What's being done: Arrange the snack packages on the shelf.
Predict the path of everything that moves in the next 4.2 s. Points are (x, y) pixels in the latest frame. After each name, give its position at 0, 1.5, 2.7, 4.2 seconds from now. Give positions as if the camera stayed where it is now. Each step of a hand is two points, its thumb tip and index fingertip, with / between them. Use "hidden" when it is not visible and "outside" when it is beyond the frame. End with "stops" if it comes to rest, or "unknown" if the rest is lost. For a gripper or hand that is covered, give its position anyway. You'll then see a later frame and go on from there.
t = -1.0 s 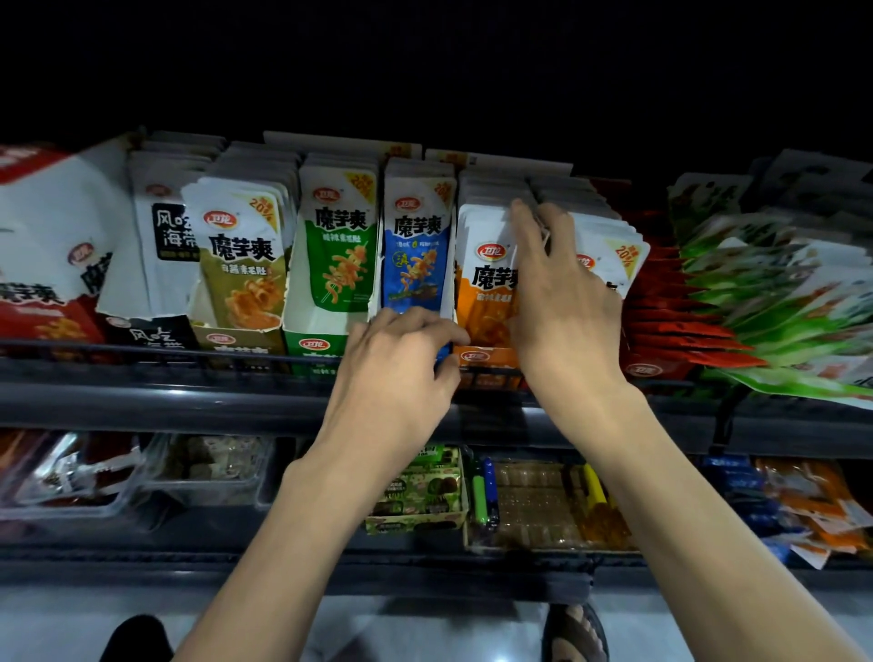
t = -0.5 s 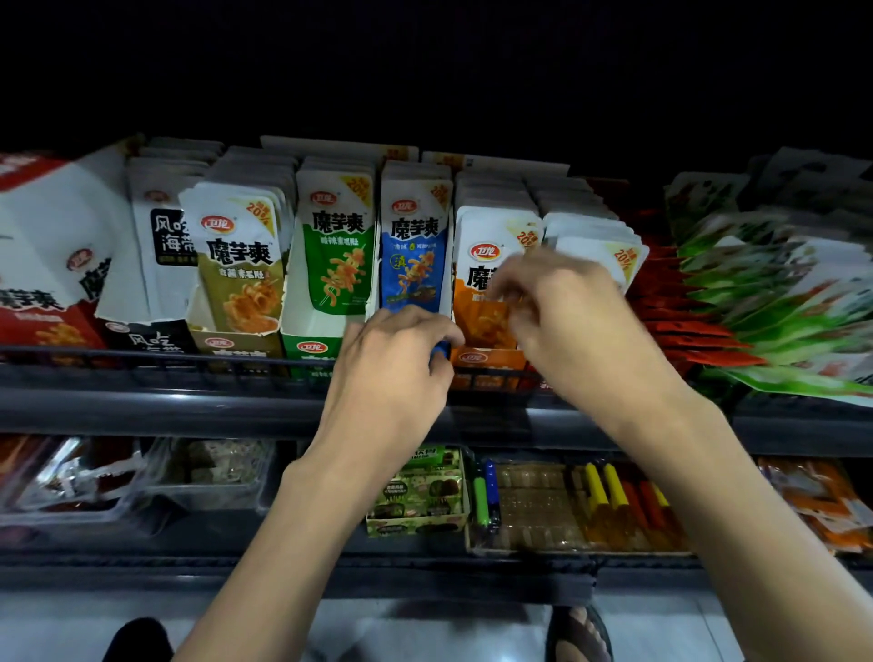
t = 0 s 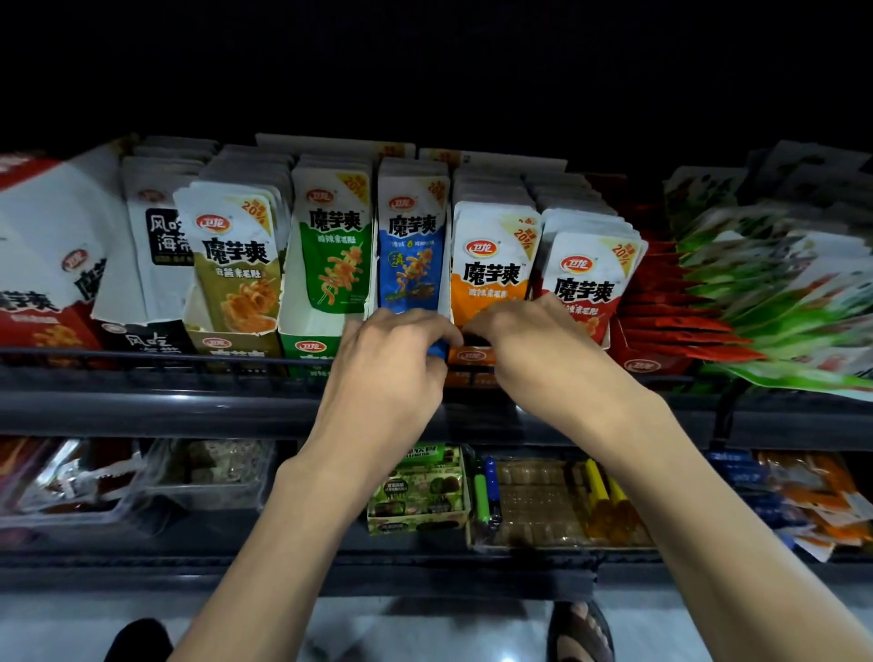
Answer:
stack of blue and white snack packets: (411, 239) (411, 221) (393, 223) (393, 223)
stack of green and white snack packets: (334, 236) (334, 236) (330, 224) (293, 211)
left hand: (425, 357)/(455, 340) (351, 318)/(367, 312) (291, 317)/(307, 327) (205, 317)/(223, 317)
right hand: (492, 337)/(458, 322) (413, 297)/(391, 257) (343, 287)/(343, 291) (262, 306)/(243, 327)

